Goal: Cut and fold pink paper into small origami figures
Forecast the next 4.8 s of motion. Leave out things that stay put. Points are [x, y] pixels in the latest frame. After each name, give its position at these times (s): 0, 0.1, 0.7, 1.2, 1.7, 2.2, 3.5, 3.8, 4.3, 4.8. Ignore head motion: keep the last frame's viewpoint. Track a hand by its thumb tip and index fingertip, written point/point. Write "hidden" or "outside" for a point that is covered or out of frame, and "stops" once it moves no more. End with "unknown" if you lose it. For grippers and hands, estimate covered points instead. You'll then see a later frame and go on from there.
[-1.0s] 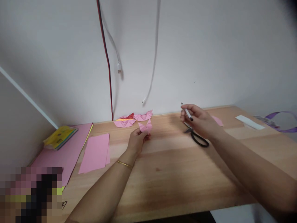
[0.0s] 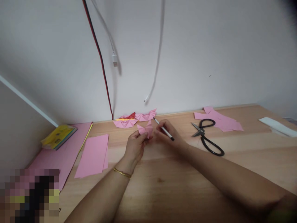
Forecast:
white pen with black ends: [164, 129] [168, 130] [172, 144] [172, 143] [171, 142] stops
left hand: [150, 133]/[149, 131] [149, 132]/[148, 131] [151, 134]/[151, 133] stops
right hand: [156, 131]/[159, 130] [163, 126]/[162, 129] [155, 137]/[153, 134] stops

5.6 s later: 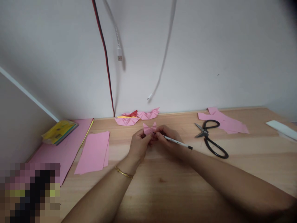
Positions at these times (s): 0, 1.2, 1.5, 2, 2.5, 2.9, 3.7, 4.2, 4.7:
small pink origami figure: [150, 129] [146, 127] [154, 129] [154, 134] [153, 127] [152, 126] [148, 131] [143, 120] [144, 118]
white pen with black ends: [174, 141] [144, 164] stops
left hand: [154, 133]/[154, 134] [149, 131]/[148, 130] [154, 133]/[154, 134] [151, 131]/[149, 134] [144, 126]/[141, 130] [141, 124]/[140, 128] [142, 125]/[143, 129] [138, 124]/[142, 128] [145, 127]/[147, 131]
right hand: [158, 134]/[156, 134] [159, 133]/[156, 130] [157, 131]/[156, 133] [157, 131]/[158, 133] [162, 124]/[161, 127] [162, 123]/[163, 128] [159, 127]/[158, 128] [151, 119]/[148, 119] [152, 116]/[151, 115]

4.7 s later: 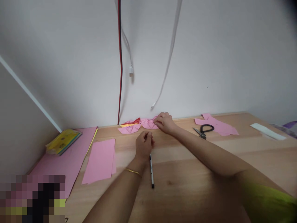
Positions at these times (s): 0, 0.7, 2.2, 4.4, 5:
white pen with black ends: [152, 170] [152, 170] [196, 142] [233, 140] [233, 140]
pink paper sheet: hidden hidden hidden [128, 154] [163, 141]
pink paper sheet: hidden hidden hidden [128, 154] [163, 141]
left hand: [151, 132]/[153, 137] [154, 134]/[155, 137] [120, 131]/[119, 131] [108, 170]/[101, 162] [159, 139]/[159, 138]
right hand: [156, 122]/[154, 122] [154, 122]/[153, 122] [199, 145]/[198, 145] [142, 152]/[141, 151] [172, 136]/[172, 140]

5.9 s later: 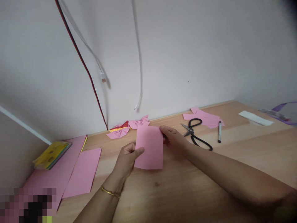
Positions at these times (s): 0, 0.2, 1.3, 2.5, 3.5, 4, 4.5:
pink paper sheet: [149, 147] [155, 146] [160, 157] [145, 157] [149, 138] [149, 149] [140, 147]
pink paper sheet: [149, 147] [155, 146] [160, 157] [143, 160] [83, 134] [90, 168] [85, 172]
left hand: [143, 148]/[135, 156] [144, 149]/[143, 154] [146, 149]/[146, 150] [142, 149]/[150, 145] [76, 143]/[73, 141] [100, 174]/[99, 156] [131, 143]/[128, 146]
right hand: [161, 127]/[163, 136] [163, 126]/[162, 134] [158, 132]/[154, 133] [149, 157]/[152, 150] [158, 135]/[157, 136] [157, 146]/[152, 143] [154, 146]/[150, 145]

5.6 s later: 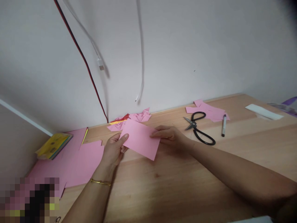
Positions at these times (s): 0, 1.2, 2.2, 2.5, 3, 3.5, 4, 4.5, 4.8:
pink paper sheet: [141, 139] [131, 134] [138, 135] [140, 135] [142, 131] [138, 137] [137, 137] [130, 134] [127, 133]
left hand: [128, 134]/[126, 139] [141, 140]/[139, 133] [144, 141]/[144, 137] [143, 141]/[144, 138] [142, 139]/[141, 136] [146, 142]/[143, 134] [143, 140]/[141, 132] [138, 138]/[135, 130] [135, 136]/[132, 129]
right hand: [157, 140]/[150, 137] [153, 138]/[154, 142] [152, 137]/[153, 140] [154, 135]/[155, 140] [154, 134]/[156, 138] [150, 140]/[151, 144] [149, 142]/[152, 146] [150, 148]/[151, 149] [150, 147]/[151, 148]

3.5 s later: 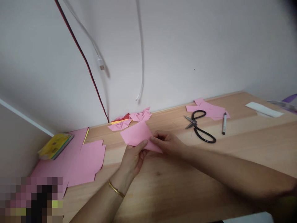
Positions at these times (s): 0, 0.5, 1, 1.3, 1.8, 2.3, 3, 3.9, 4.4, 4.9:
pink paper sheet: [139, 136] [138, 136] [131, 133] [128, 132] [129, 132] [134, 133] [134, 134] [131, 133] [128, 132] [130, 134]
left hand: [147, 141]/[145, 133] [145, 139]/[142, 131] [139, 137]/[136, 129] [136, 135]/[133, 128] [137, 136]/[135, 128] [142, 138]/[141, 131] [148, 142]/[148, 139] [145, 140]/[142, 134] [141, 138]/[138, 134] [144, 139]/[142, 135]
right hand: [151, 138]/[153, 143] [151, 141]/[153, 145] [152, 146]/[153, 148] [152, 146]/[153, 146] [152, 143]/[153, 146] [151, 142]/[151, 145] [151, 143]/[151, 147] [151, 146]/[151, 148] [152, 143]/[156, 146] [150, 145]/[153, 145]

